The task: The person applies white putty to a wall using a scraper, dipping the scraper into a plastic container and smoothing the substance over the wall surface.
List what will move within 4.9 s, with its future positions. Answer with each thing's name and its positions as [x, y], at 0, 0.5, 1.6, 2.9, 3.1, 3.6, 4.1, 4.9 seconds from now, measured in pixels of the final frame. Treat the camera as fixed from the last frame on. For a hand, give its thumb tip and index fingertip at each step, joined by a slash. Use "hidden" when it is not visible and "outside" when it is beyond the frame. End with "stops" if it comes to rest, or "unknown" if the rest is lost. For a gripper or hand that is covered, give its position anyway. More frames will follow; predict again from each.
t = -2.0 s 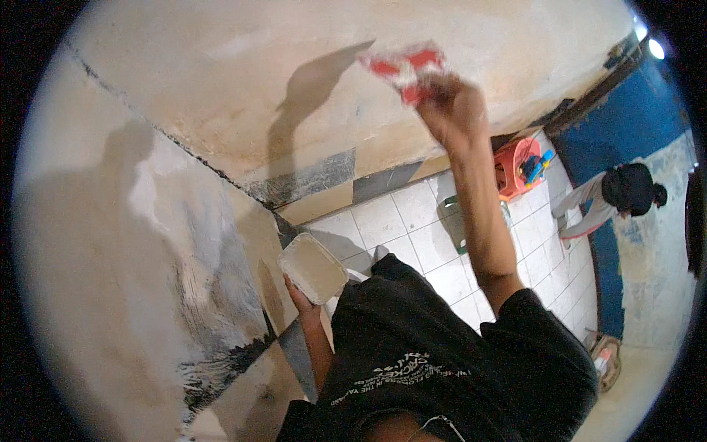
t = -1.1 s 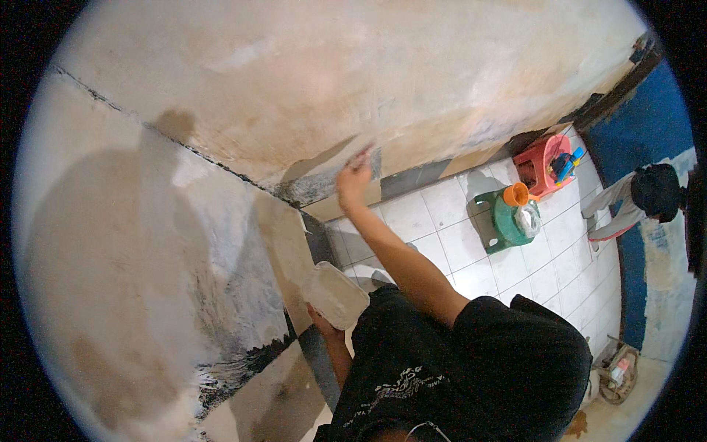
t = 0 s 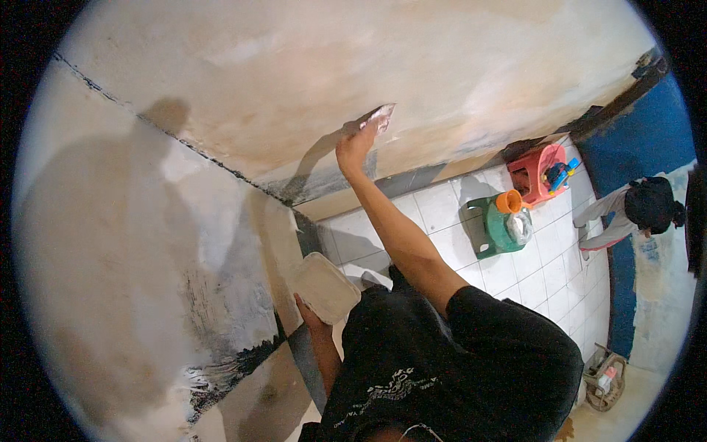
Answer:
red putty scraper: [378, 118] [396, 136] [396, 84] [373, 115] [352, 128] [354, 123] [369, 114] [348, 89]
right hand: [346, 137]/[377, 117] [367, 145]/[393, 127] [404, 81]/[399, 81] [349, 137]/[375, 113] [335, 156]/[358, 127] [332, 149]/[361, 123] [334, 134]/[367, 113] [355, 108]/[349, 97]

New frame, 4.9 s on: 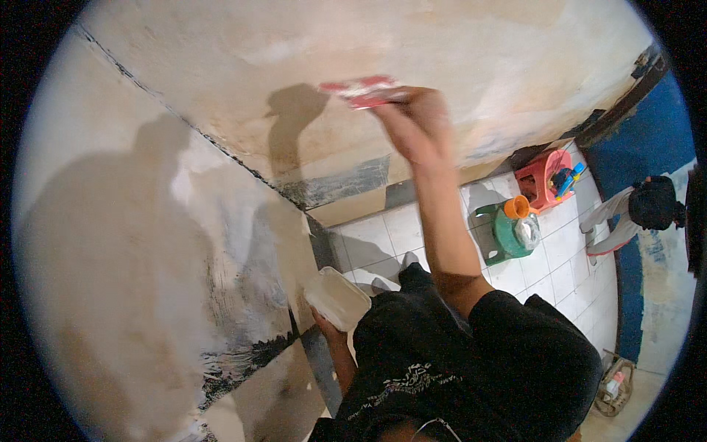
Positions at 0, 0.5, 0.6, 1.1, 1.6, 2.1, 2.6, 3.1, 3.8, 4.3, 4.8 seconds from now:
red putty scraper: [363, 92] [446, 171] [431, 175] outside outside outside outside outside outside hidden hidden
plastic putty container: hidden [352, 268] [352, 265] [345, 264] hidden hidden hidden [352, 243] [365, 232] [412, 221] [422, 240]
right hand: [370, 109]/[365, 99] [465, 164]/[457, 160] [450, 167]/[442, 167] outside outside outside unknown

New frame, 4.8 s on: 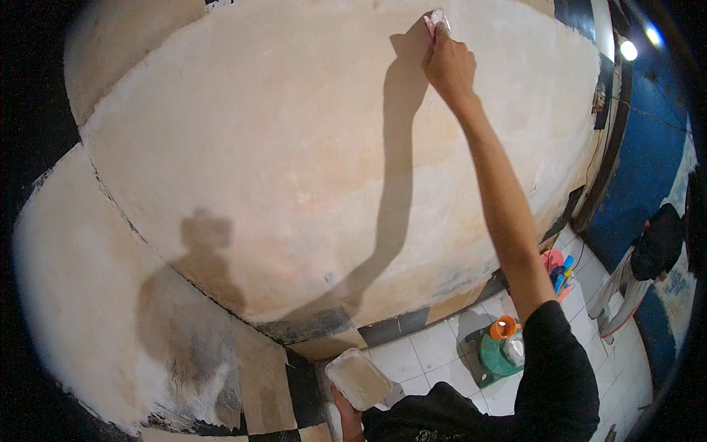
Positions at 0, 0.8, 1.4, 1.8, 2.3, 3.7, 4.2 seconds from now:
red putty scraper: [435, 28] [337, 126] [309, 151] [398, 110] [420, 116] [408, 345] [412, 352]
plastic putty container: [358, 379] [357, 369] [360, 366] [351, 399] [317, 416] [390, 351] [409, 354]
left hand: [330, 381]/[344, 367] [328, 373]/[337, 360] [331, 372]/[341, 359] [322, 399]/[335, 385] [291, 412]/[303, 399] [359, 347]/[374, 339] [382, 348]/[395, 341]
right hand: [436, 45]/[440, 33] [332, 144]/[344, 117] [309, 176]/[309, 142] [380, 134]/[393, 110] [395, 136]/[408, 110] [419, 341]/[420, 329] [419, 348]/[416, 337]

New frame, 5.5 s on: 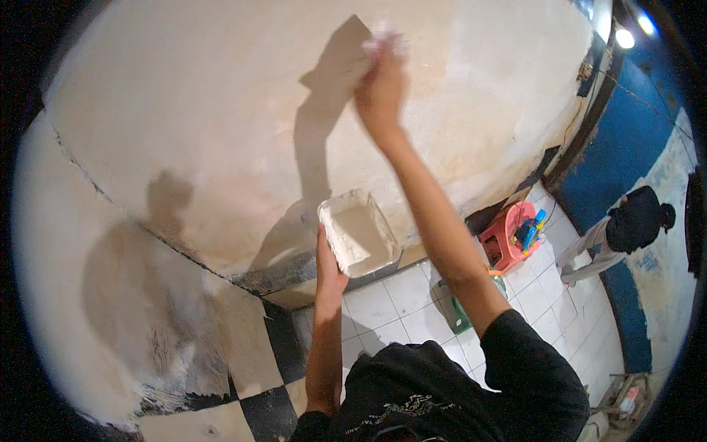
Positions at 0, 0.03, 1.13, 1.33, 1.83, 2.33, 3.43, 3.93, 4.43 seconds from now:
red putty scraper: [384, 46] [353, 48] [372, 64] [268, 115] [367, 84] [366, 65] [341, 99] [335, 139] [369, 112]
plastic putty container: [358, 232] [356, 238] [323, 314] [325, 308] [303, 330] [302, 338] [302, 338] [301, 342] [304, 337]
left hand: [319, 226]/[338, 218] [320, 230]/[340, 221] [292, 307]/[311, 297] [294, 301]/[313, 294] [273, 327]/[289, 315] [272, 337]/[287, 324] [273, 338]/[287, 325] [273, 344]/[286, 330] [276, 337]/[290, 325]
right hand: [360, 84]/[374, 50] [341, 85]/[360, 45] [349, 78]/[378, 58] [269, 147]/[274, 100] [350, 111]/[376, 81] [359, 99]/[368, 59] [332, 131]/[342, 94] [370, 173]/[345, 139] [356, 138]/[370, 101]

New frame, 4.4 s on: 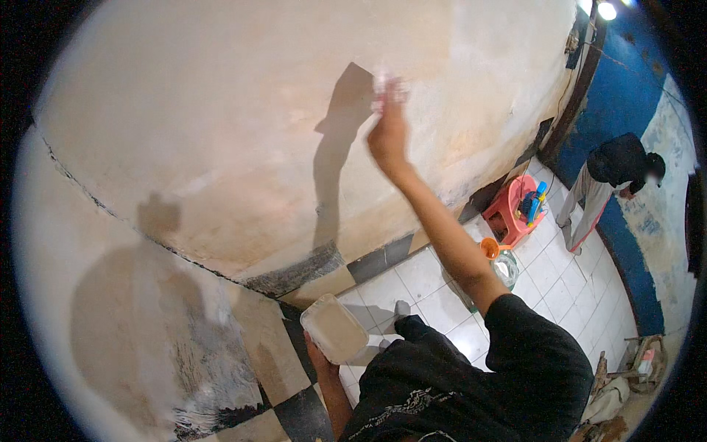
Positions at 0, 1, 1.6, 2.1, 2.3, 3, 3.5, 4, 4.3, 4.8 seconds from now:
red putty scraper: [389, 91] [414, 85] [388, 77] [328, 115] [388, 66] [380, 80] [371, 80] [360, 76] [421, 31] [314, 184]
right hand: [376, 118]/[391, 80] [413, 113]/[413, 78] [399, 106]/[387, 69] [338, 133]/[329, 103] [386, 105]/[383, 64] [386, 107]/[377, 76] [373, 110]/[369, 76] [356, 110]/[360, 72] [402, 62]/[407, 35] [329, 213]/[313, 181]

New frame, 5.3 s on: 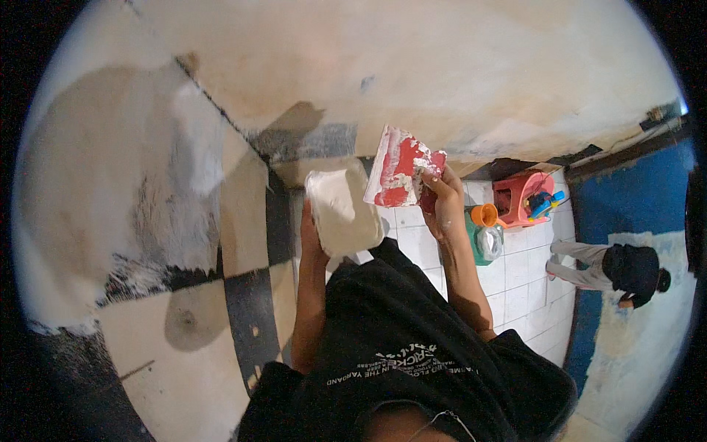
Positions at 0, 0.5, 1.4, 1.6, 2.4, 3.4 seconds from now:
red putty scraper: [401, 169] [401, 195] [387, 276] [386, 280] [401, 277] [333, 236]
plastic putty container: [344, 208] [369, 215] [370, 269] [379, 273] [396, 278] [333, 239]
left hand: [311, 197]/[331, 188] [323, 205]/[354, 192] [326, 263]/[360, 244] [336, 263]/[372, 244] [355, 266]/[387, 247] [294, 227]/[328, 213]
right hand: [431, 169]/[426, 159] [423, 192]/[419, 180] [398, 275]/[398, 253] [398, 277]/[396, 257] [409, 274]/[405, 259] [340, 233]/[335, 216]

